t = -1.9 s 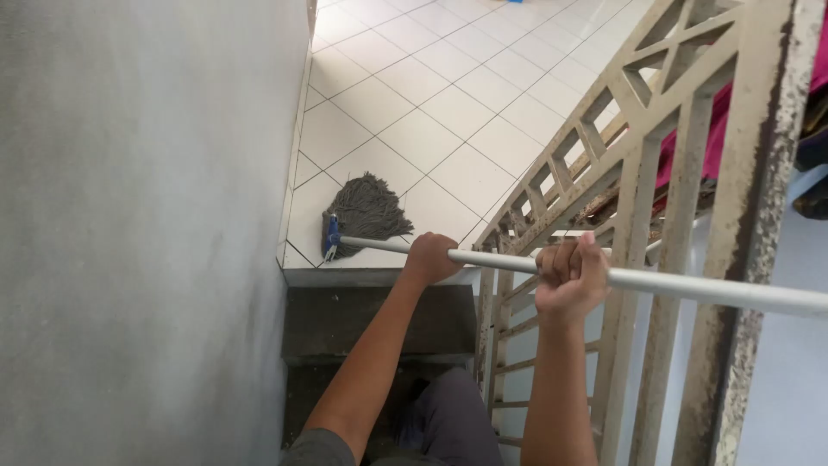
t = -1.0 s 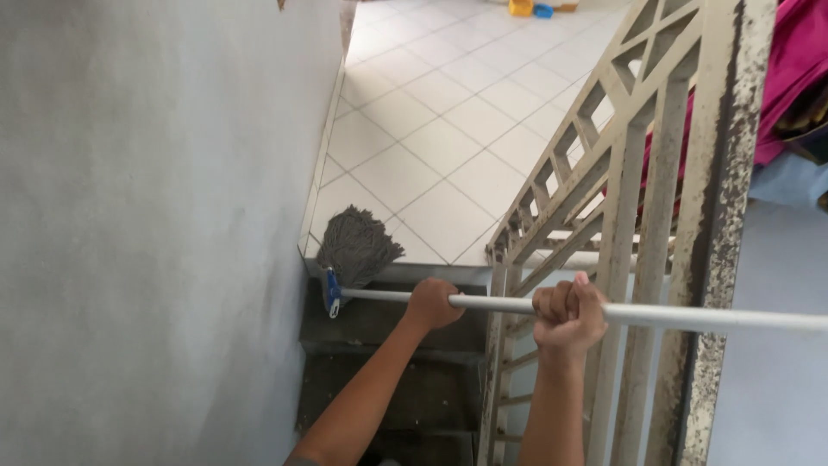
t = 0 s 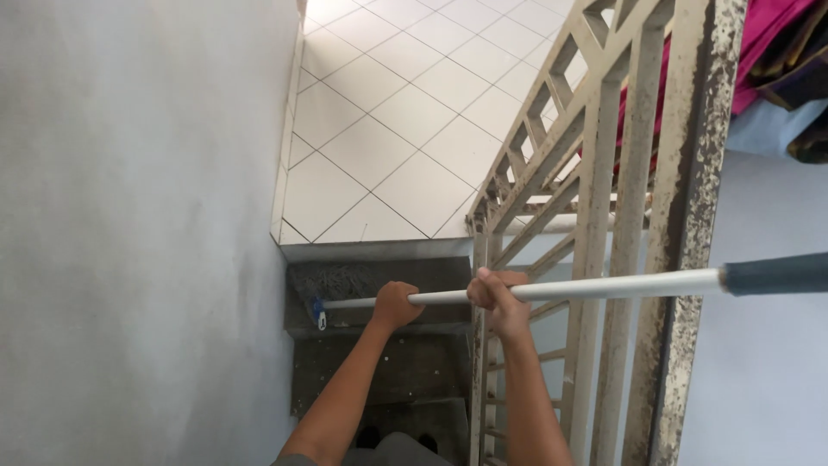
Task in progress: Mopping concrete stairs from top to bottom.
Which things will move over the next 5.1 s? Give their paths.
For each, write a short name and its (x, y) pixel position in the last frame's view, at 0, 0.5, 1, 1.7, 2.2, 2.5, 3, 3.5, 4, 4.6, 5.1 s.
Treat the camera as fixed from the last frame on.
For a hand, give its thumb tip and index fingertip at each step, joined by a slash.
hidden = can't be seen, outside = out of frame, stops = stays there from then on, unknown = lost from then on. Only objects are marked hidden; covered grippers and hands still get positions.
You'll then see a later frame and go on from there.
string mop with silver handle: (430, 298) (523, 299) (551, 309) (604, 279) (537, 280) (454, 264) (362, 269) (339, 271) (367, 264) (474, 263) (488, 282)
left hand: (424, 299)/(414, 304) (515, 303)/(511, 297) (542, 317)/(537, 309) (605, 288)/(595, 280) (554, 272)/(528, 277) (460, 262)/(451, 252) (371, 265)/(360, 256) (351, 253)/(340, 263) (368, 254)/(359, 259) (475, 260)/(475, 258) (486, 278)/(482, 274)
right hand: (483, 272)/(500, 303) (595, 272)/(608, 315) (644, 296)/(660, 337) (766, 311)/(780, 324) (703, 335)/(657, 343) (514, 270)/(497, 292) (407, 283)/(408, 298) (351, 279)/(362, 300) (388, 264)/(384, 282) (505, 270)/(510, 296) (530, 303)/(528, 331)

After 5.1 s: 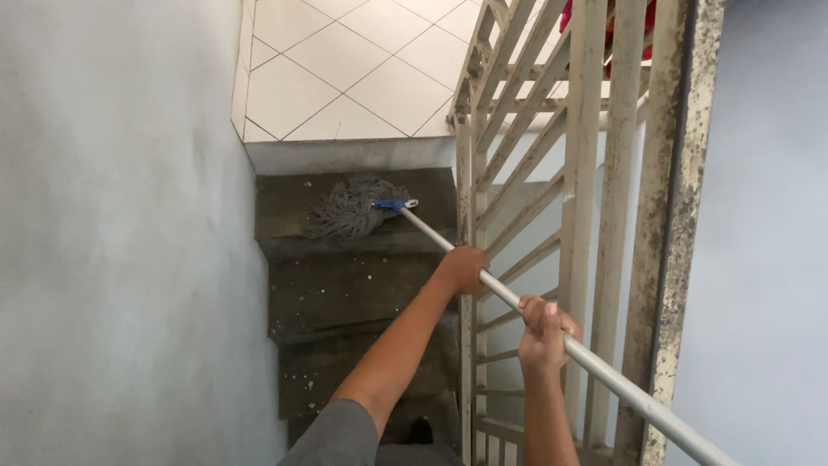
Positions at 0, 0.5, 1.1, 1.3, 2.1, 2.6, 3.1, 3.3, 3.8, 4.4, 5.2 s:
string mop with silver handle: (494, 285) (388, 289) (398, 294) (442, 293) (468, 291) (394, 294) (395, 287) (429, 283) (497, 304) (478, 306) (415, 312)
left hand: (484, 281)/(480, 277) (386, 286)/(383, 282) (398, 282)/(389, 284) (438, 286)/(434, 283) (459, 284)/(455, 279) (392, 285)/(384, 283) (395, 274)/(385, 277) (428, 280)/(422, 276) (490, 302)/(491, 300) (471, 296)/(468, 291) (415, 312)/(403, 316)
right hand: (553, 306)/(548, 335) (425, 297)/(430, 324) (430, 307)/(435, 332) (484, 308)/(489, 335) (513, 316)/(507, 341) (434, 304)/(437, 332) (414, 300)/(421, 318) (450, 295)/(454, 314) (529, 315)/(523, 341) (505, 323)/(495, 333) (460, 301)/(471, 330)

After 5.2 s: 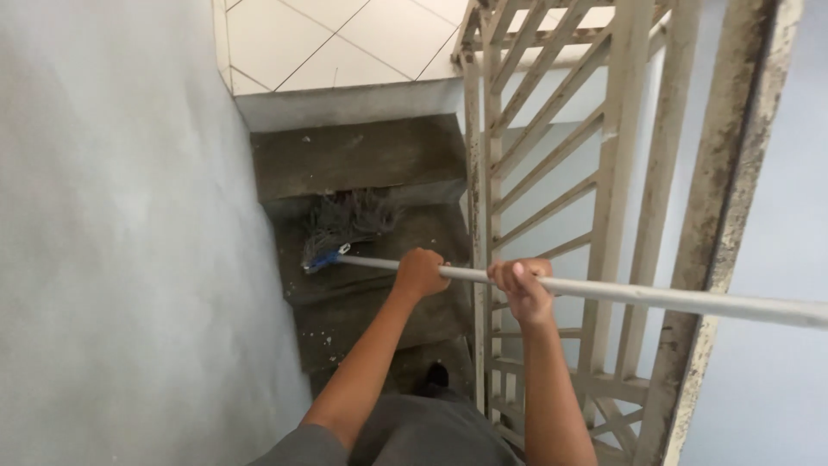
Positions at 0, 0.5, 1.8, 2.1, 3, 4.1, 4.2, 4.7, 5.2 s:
string mop with silver handle: (457, 273) (402, 279) (436, 282) (429, 283) (529, 271) (459, 235) (446, 244) (505, 251) (550, 266)
left hand: (449, 270)/(437, 274) (400, 284)/(391, 279) (433, 271)/(426, 276) (423, 276)/(419, 277) (511, 275)/(510, 268) (443, 238)/(442, 231) (432, 244)/(432, 238) (488, 248)/(489, 242) (532, 262)/(526, 260)
right hand: (520, 266)/(528, 294) (461, 258)/(458, 290) (472, 283)/(488, 304) (465, 280)/(479, 301) (618, 290)/(623, 317) (533, 217)/(535, 245) (515, 232)/(518, 260) (563, 264)/(579, 287) (613, 291)/(619, 312)

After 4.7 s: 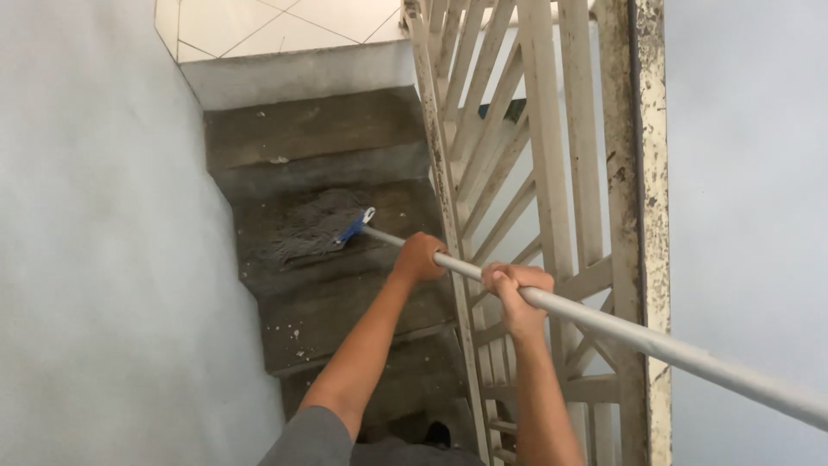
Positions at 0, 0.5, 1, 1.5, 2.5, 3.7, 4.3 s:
string mop with silver handle: (453, 264) (500, 280) (403, 266) (369, 254) (441, 265) (375, 298) (412, 310)
left hand: (445, 266)/(446, 259) (490, 279)/(484, 277) (397, 267)/(393, 262) (365, 254)/(361, 250) (436, 263)/(435, 260) (372, 299)/(373, 293) (407, 308)/(405, 305)
right hand: (498, 271)/(515, 295) (550, 298)/(559, 320) (440, 277)/(449, 298) (407, 259)/(413, 284) (482, 277)/(491, 304) (418, 293)/(429, 319) (438, 313)/(449, 338)

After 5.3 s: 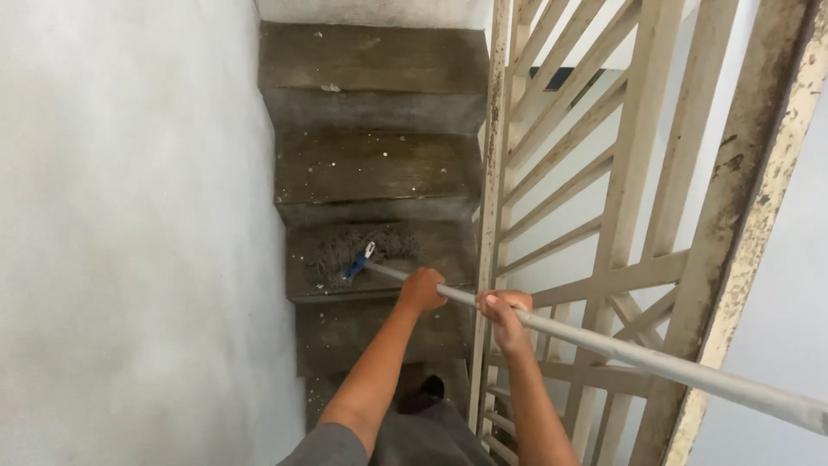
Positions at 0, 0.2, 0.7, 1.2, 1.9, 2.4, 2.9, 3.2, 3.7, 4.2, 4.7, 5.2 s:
string mop with silver handle: (454, 294) (423, 285) (440, 279) (550, 293) (478, 290) (423, 293) (509, 270) (577, 277) (547, 289) (457, 304) (426, 307) (417, 302)
left hand: (445, 296)/(442, 292) (415, 288)/(411, 283) (426, 282)/(422, 278) (530, 295)/(531, 289) (463, 294)/(460, 291) (410, 296)/(409, 291) (489, 271)/(486, 270) (552, 279)/(552, 278) (524, 292)/(523, 291) (442, 310)/(438, 303) (410, 309)/(409, 306) (406, 304)/(400, 302)
right hand: (492, 297)/(503, 320) (457, 283)/(466, 306) (488, 278)/(495, 305) (605, 301)/(609, 331) (528, 296)/(537, 319) (469, 289)/(481, 307) (588, 263)/(592, 295) (643, 275)/(646, 305) (623, 298)/(626, 320) (523, 312)/(529, 331) (488, 310)/(495, 331) (468, 303)/(476, 327)

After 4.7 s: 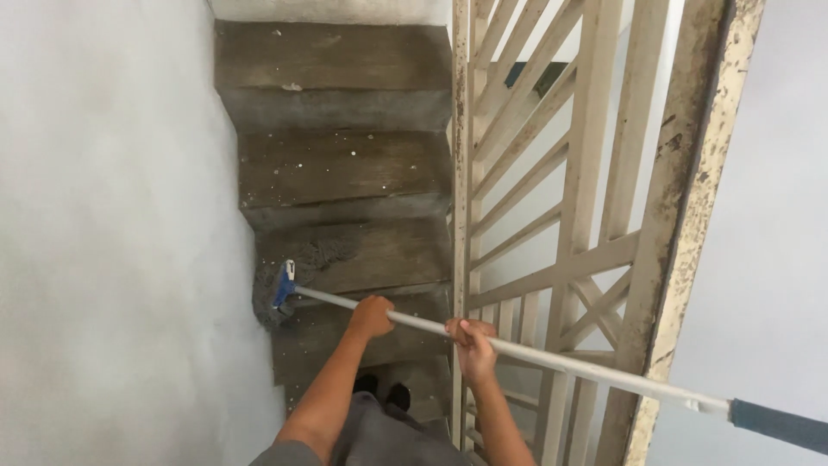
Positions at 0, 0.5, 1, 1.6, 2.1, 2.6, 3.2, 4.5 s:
string mop with silver handle: (405, 320) (395, 315) (368, 316) (376, 307) (382, 305) (398, 349) (371, 368) (518, 371)
left hand: (391, 322)/(390, 319) (387, 317)/(380, 316) (366, 313)/(357, 316) (376, 299)/(371, 300) (391, 294)/(368, 302) (398, 343)/(401, 338) (376, 356)/(376, 355) (506, 369)/(507, 363)
right hand: (466, 323)/(474, 345) (443, 316)/(453, 341) (390, 324)/(412, 343) (413, 316)/(429, 339) (447, 324)/(457, 354) (464, 378)/(475, 408) (397, 381)/(418, 403) (567, 394)/(580, 422)

